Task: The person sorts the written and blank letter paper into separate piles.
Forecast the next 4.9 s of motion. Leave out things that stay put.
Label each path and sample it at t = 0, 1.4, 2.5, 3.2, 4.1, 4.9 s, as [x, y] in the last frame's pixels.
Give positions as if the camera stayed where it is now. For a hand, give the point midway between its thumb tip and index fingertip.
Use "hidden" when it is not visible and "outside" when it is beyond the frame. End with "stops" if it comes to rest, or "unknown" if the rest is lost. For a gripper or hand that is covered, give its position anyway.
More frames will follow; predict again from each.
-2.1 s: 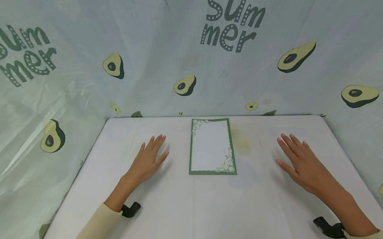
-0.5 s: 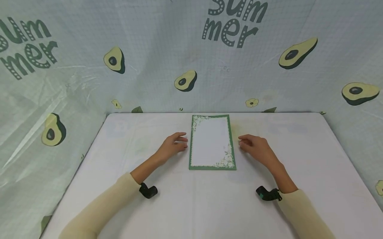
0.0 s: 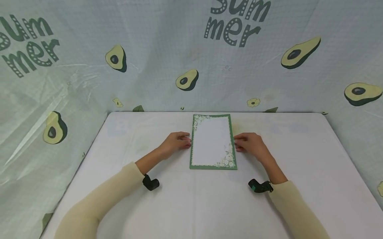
green-bordered letter paper: [212, 141] [212, 140] [212, 138] [212, 140] [219, 135] [227, 135]
left hand: [187, 138] [191, 138] [190, 137] [190, 136] [196, 132] [203, 132]
right hand: [232, 140] [230, 139] [231, 133] [229, 136] [238, 132] [247, 132]

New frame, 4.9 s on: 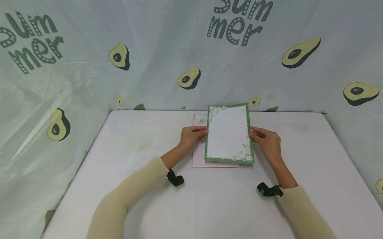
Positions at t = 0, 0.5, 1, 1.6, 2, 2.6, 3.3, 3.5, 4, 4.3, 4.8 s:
green-bordered letter paper: [229, 133] [238, 135] [248, 136] [257, 136] [259, 135] [260, 135] [261, 135] [263, 136] stops
left hand: [205, 130] [214, 130] [223, 131] [233, 131] [235, 132] [237, 133] [239, 132] [240, 132] [241, 134] [241, 134] [233, 129]
right hand: [248, 131] [258, 131] [267, 133] [277, 134] [278, 132] [279, 131] [280, 132] [280, 132] stops

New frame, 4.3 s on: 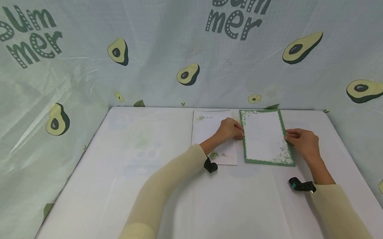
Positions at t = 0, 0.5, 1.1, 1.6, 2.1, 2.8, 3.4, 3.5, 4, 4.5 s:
left hand: [241, 133] [232, 127] [193, 124] [185, 131] [191, 132] [192, 132] [193, 133] [193, 132] [194, 133] [191, 131]
right hand: [284, 134] [284, 133] [253, 130] [236, 134] [234, 135] [233, 135] [232, 135] [232, 135] [231, 133] [229, 132]

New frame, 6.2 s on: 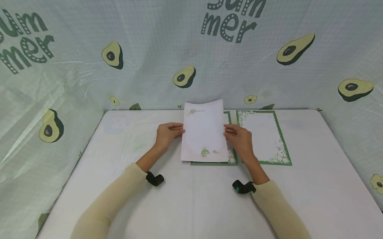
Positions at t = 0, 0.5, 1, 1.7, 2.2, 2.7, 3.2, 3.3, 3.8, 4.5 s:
pale pink written letter paper: [204, 131] [197, 132] [187, 134] [176, 137] [168, 135] [167, 134] stops
left hand: [181, 128] [174, 130] [165, 132] [154, 134] [146, 131] stops
right hand: [222, 129] [215, 131] [205, 134] [194, 133] [186, 132] [185, 132] [182, 132] stops

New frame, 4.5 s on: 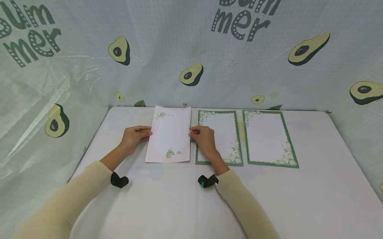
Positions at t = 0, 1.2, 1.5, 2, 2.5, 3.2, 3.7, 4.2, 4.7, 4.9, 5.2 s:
left hand: [148, 129] [150, 132] [159, 134] [170, 135] [181, 137] [190, 136] [194, 132] [196, 132] stops
right hand: [187, 131] [196, 129] [209, 129] [230, 133] [241, 136] [241, 136] [239, 137] [237, 137] stops

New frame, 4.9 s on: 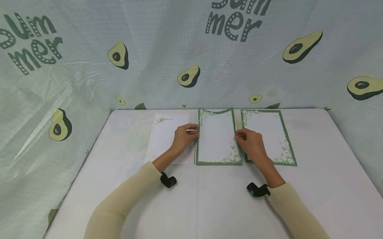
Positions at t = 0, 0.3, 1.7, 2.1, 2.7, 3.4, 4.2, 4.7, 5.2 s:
green-bordered letter paper: [217, 137] [218, 136] [219, 133] [220, 132] [224, 130] [228, 132] [234, 131] [237, 130] [242, 129]
left hand: [197, 130] [197, 131] [198, 130] [200, 129] [202, 129] [206, 131] [211, 130] [214, 129] [218, 128]
right hand: [233, 135] [234, 134] [235, 132] [237, 132] [241, 131] [246, 130] [253, 130] [256, 129] [261, 129]

